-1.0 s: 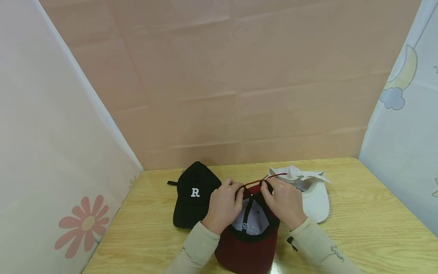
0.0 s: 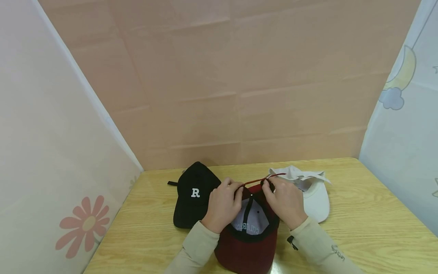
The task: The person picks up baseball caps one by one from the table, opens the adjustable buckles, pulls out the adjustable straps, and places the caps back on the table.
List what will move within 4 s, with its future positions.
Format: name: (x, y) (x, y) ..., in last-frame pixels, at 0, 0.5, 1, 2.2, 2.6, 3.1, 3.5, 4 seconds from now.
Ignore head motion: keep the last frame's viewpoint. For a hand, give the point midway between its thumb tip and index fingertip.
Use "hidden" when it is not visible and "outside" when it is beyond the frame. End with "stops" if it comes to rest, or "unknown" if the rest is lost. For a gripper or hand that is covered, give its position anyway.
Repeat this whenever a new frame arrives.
maroon COLORADO baseball cap: (249, 229) (249, 229) (250, 229) (251, 227) (251, 227) (251, 228) (255, 228) (260, 227)
right hand: (271, 186) (272, 184) (274, 185) (277, 182) (279, 182) (281, 184) (281, 183) (286, 184)

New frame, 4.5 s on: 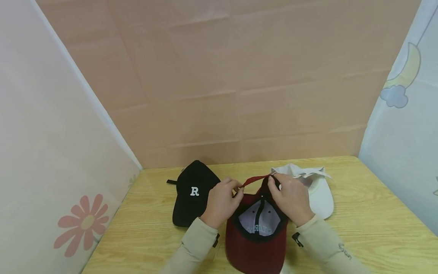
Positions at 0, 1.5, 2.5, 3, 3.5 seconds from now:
maroon COLORADO baseball cap: (257, 227) (254, 226) (243, 231) (238, 223) (238, 214)
left hand: (247, 190) (237, 185) (255, 205) (247, 196) (240, 191)
right hand: (276, 181) (273, 181) (258, 188) (261, 192) (262, 198)

